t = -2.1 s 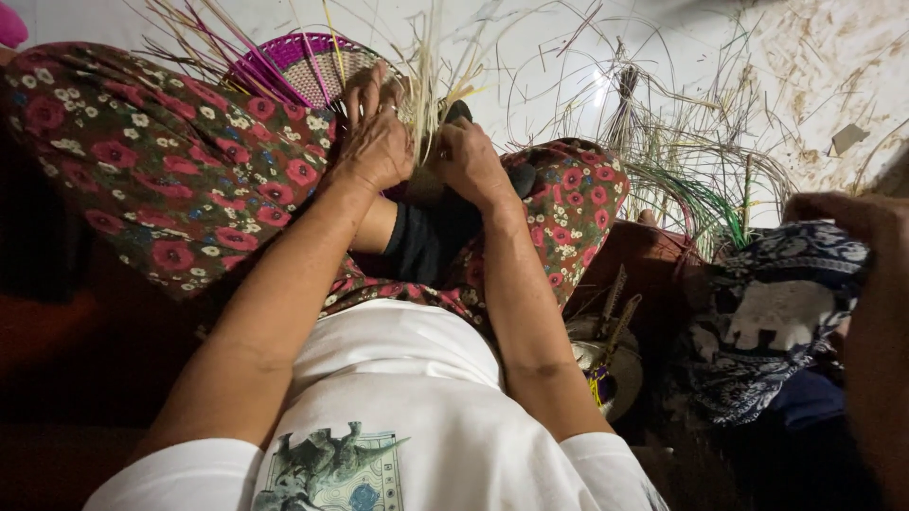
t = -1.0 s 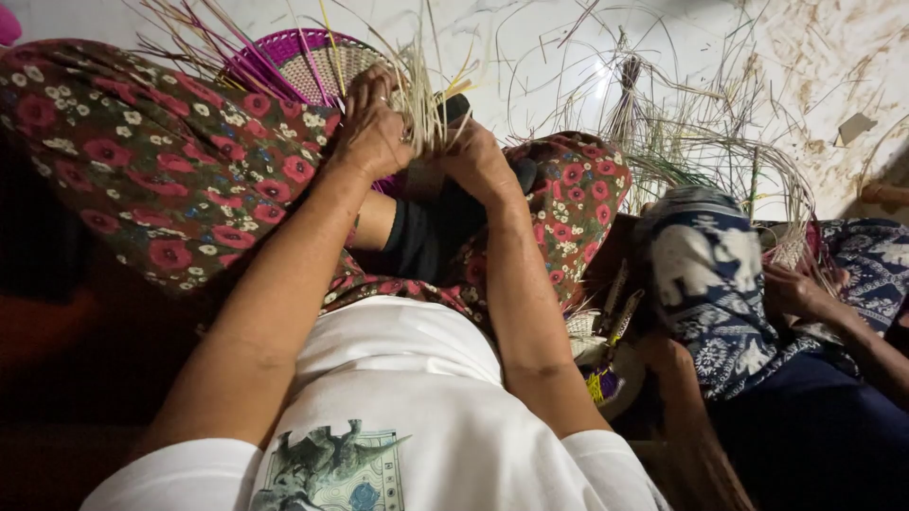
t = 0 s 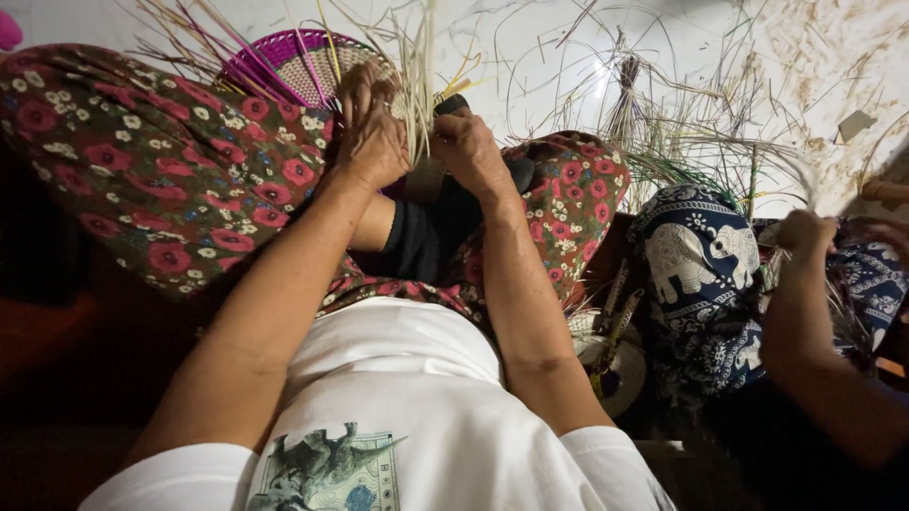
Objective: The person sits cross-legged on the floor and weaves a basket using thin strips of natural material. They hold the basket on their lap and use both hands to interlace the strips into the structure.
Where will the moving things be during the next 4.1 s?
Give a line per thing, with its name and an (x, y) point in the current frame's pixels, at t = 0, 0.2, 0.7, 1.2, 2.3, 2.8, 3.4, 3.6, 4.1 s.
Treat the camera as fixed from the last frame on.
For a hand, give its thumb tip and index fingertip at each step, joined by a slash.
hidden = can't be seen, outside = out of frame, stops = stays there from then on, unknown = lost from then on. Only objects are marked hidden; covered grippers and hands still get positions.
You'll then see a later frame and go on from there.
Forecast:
left hand: (404, 143)/(384, 99) (409, 145)/(401, 145) (409, 149)/(400, 130) (407, 143)/(397, 107) (408, 144)/(399, 86) (407, 149)/(400, 107) (406, 147)/(396, 86) stops
right hand: (433, 146)/(439, 148) (428, 157)/(423, 149) (429, 123)/(429, 120) (431, 157)/(428, 149) (425, 151)/(428, 149) (435, 138)/(438, 140) (432, 154)/(430, 153) (440, 143)/(438, 143) (439, 140)/(439, 139)

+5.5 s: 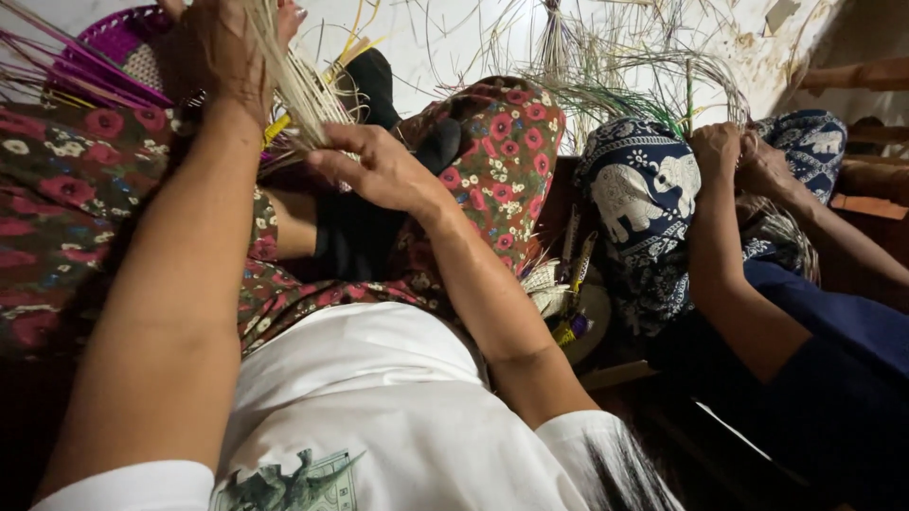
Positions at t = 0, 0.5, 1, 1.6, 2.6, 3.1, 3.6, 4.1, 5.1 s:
purple and beige woven basket with loose strips: (213, 92) (226, 108) (241, 99) (254, 91) (287, 91) (283, 74) (284, 81) (292, 85) (295, 84)
right hand: (316, 167)/(316, 178) (431, 288)/(394, 304) (481, 263)/(469, 267) (373, 108)/(373, 115) (396, 80)/(386, 82) outside (379, 96)/(395, 94) (391, 95)/(406, 109) (390, 91)/(388, 87)

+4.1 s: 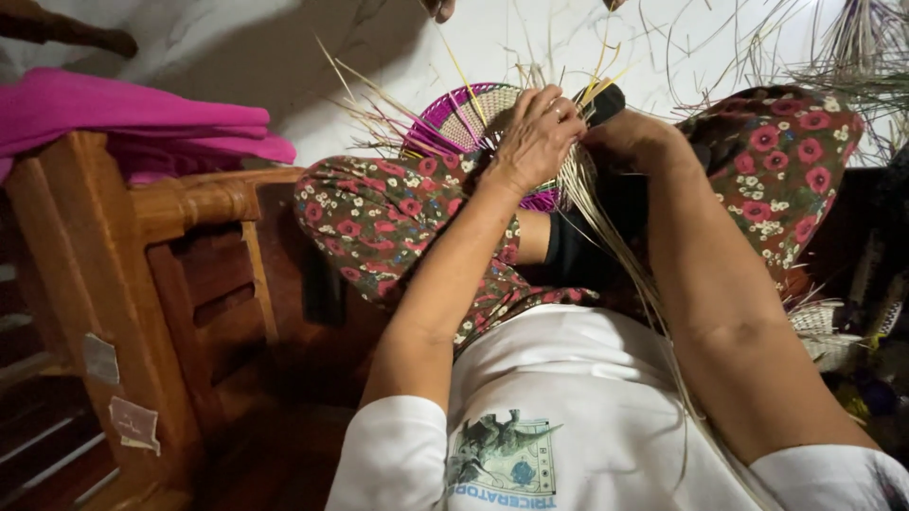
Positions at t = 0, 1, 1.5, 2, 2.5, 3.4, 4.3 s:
left hand: (574, 138)/(581, 136) (574, 126)/(567, 125) (564, 147)/(578, 130) (581, 142)/(582, 90) (578, 125)/(578, 127) (562, 128)/(584, 111) (569, 149)/(575, 140)
right hand: (584, 140)/(598, 151) (582, 137)/(582, 132) (598, 131)/(598, 133) (570, 102)/(557, 105) (585, 135)/(579, 140) (662, 76)/(677, 71) (582, 136)/(583, 143)

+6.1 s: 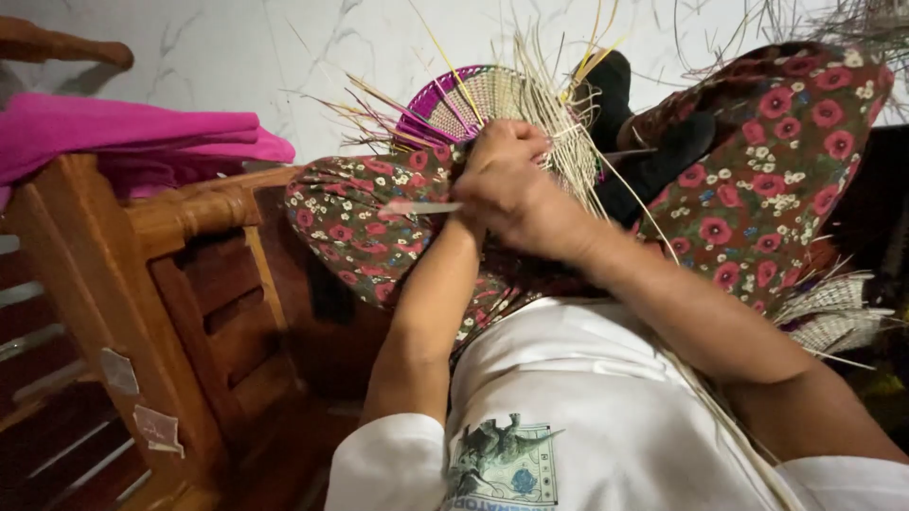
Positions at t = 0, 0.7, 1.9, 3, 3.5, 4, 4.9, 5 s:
purple and beige woven basket with loose strips: (497, 131) (487, 123) (493, 141) (497, 135) (484, 129) (478, 125) (490, 112) (488, 113)
left hand: (552, 144)/(550, 146) (533, 157)/(519, 165) (360, 162)/(360, 157) (323, 219)/(318, 224) (319, 242)/(320, 253) (500, 134)/(509, 127) (545, 136)/(536, 128) (538, 133)/(535, 126)
right hand: (475, 207)/(457, 179) (580, 123)/(582, 121) (572, 132)/(573, 135) (579, 137)/(579, 138) (593, 141)/(585, 139) unknown

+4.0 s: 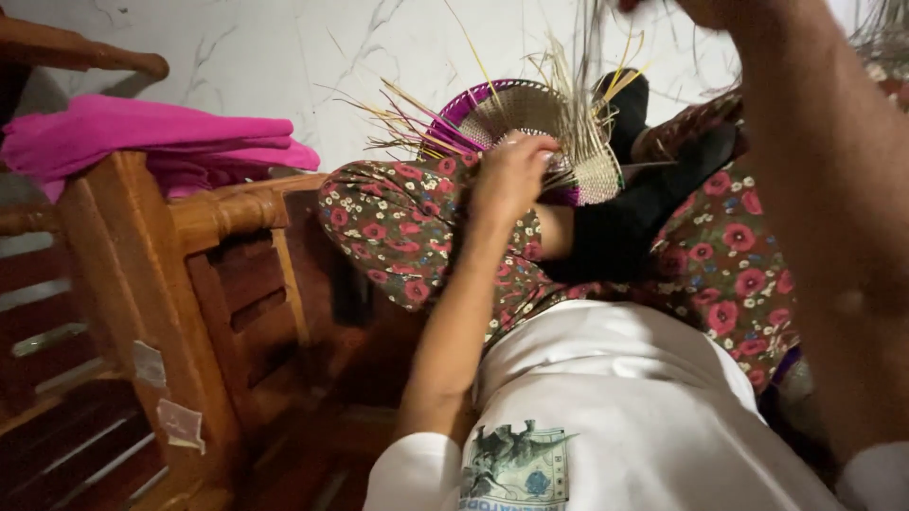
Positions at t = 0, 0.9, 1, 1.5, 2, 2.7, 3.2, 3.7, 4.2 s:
left hand: (542, 151)/(551, 145) (580, 154)/(572, 146) (574, 151)/(570, 144) (565, 150)/(572, 138) (564, 148)/(565, 143) (567, 141)/(567, 138) (563, 152)/(562, 137) (552, 152)/(559, 151) (555, 153)/(563, 147)

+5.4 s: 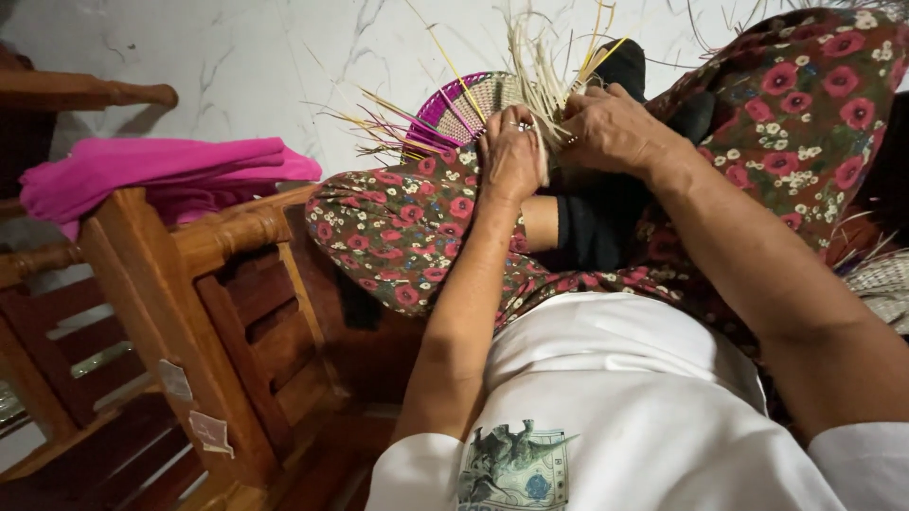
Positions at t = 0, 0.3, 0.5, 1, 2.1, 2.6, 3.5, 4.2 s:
left hand: (542, 149)/(541, 140) (548, 157)/(541, 140) (551, 151)/(545, 139) (552, 156)/(550, 145) (542, 144)/(544, 143) (552, 153)/(551, 131) (546, 152)/(543, 118) (552, 140)/(544, 121)
right hand: (563, 155)/(567, 148) (560, 124)/(570, 128) (571, 128)/(594, 136) (580, 147)/(593, 145) (573, 141)/(579, 141) (571, 126)/(575, 123) (570, 139)/(575, 138) (572, 138)/(572, 133)

